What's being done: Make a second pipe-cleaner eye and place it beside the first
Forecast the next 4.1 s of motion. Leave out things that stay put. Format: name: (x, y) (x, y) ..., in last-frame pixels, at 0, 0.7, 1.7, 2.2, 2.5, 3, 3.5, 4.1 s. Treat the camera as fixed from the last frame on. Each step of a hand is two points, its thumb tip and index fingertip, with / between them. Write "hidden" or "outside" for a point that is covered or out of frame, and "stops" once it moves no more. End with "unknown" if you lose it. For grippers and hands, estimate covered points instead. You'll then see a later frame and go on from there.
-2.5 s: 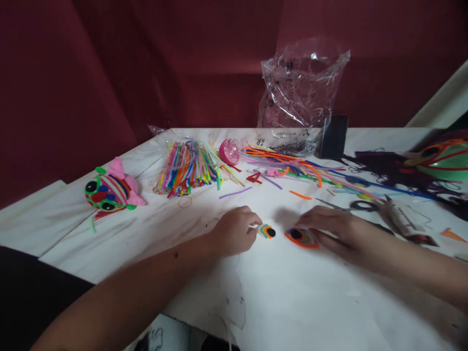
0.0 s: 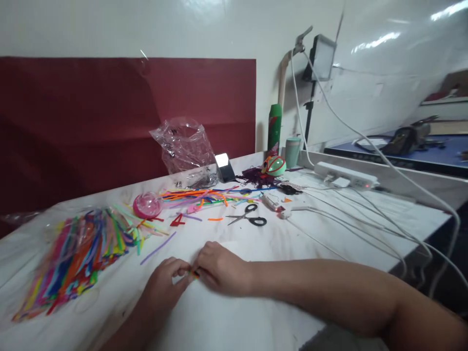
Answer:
short light purple pipe cleaner: (159, 248) (159, 248) (159, 248) (159, 253) (162, 253) (202, 274) (201, 266) (199, 270)
left hand: (189, 274)/(190, 274) (151, 264)/(158, 258) (174, 285)/(183, 282) (138, 259)/(147, 253) (146, 264)/(148, 266) (185, 284)/(188, 289) (179, 278)/(180, 287) (185, 279)/(183, 284)
right hand: (200, 273)/(195, 276) (235, 202)/(233, 202) (205, 292)/(183, 286) (210, 257)/(207, 259) unknown

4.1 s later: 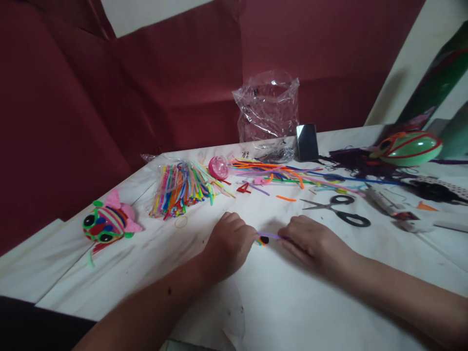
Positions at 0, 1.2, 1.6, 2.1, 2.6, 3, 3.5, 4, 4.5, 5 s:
short light purple pipe cleaner: (268, 235) (261, 225) (261, 226) (260, 230) (259, 234) stops
left hand: (259, 236)/(254, 240) (250, 230)/(248, 234) (249, 227)/(254, 233) (249, 231)/(254, 235) (247, 235)/(252, 240) (245, 239)/(249, 242) stops
right hand: (282, 239)/(280, 245) (275, 230)/(272, 233) (270, 228)/(270, 234) (272, 232)/(268, 238) (273, 235)/(269, 242) (273, 236)/(270, 243) (272, 236)/(269, 243) (272, 236)/(268, 243) (282, 235)/(270, 245) (284, 235)/(268, 243)

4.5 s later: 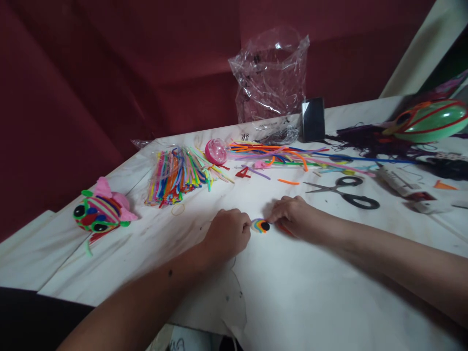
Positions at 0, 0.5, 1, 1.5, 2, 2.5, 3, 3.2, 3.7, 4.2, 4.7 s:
right hand: (282, 221)/(269, 230) (285, 220)/(267, 228) (289, 222)/(272, 229) (286, 223)/(270, 233) (284, 222)/(272, 233) (284, 220)/(271, 230) (285, 218)/(271, 227) (290, 195)/(277, 200) (286, 197)/(281, 202) (274, 220)/(268, 226) (273, 221)/(270, 228)

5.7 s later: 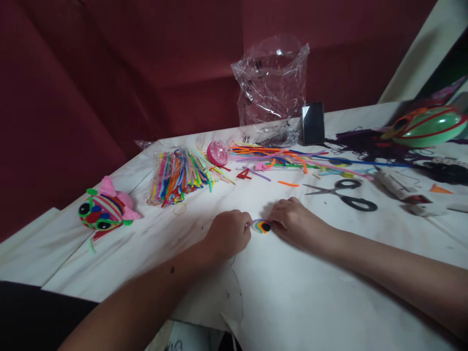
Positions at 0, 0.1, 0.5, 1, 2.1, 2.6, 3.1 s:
left hand: (245, 227)/(249, 228) (245, 228)/(250, 227) (247, 231)/(259, 225) (248, 232)/(264, 222) (249, 231)/(265, 221) stops
right hand: (273, 222)/(272, 229) (273, 222)/(272, 229) (272, 223)/(267, 228) (280, 222)/(267, 229) (287, 221)/(273, 231) stops

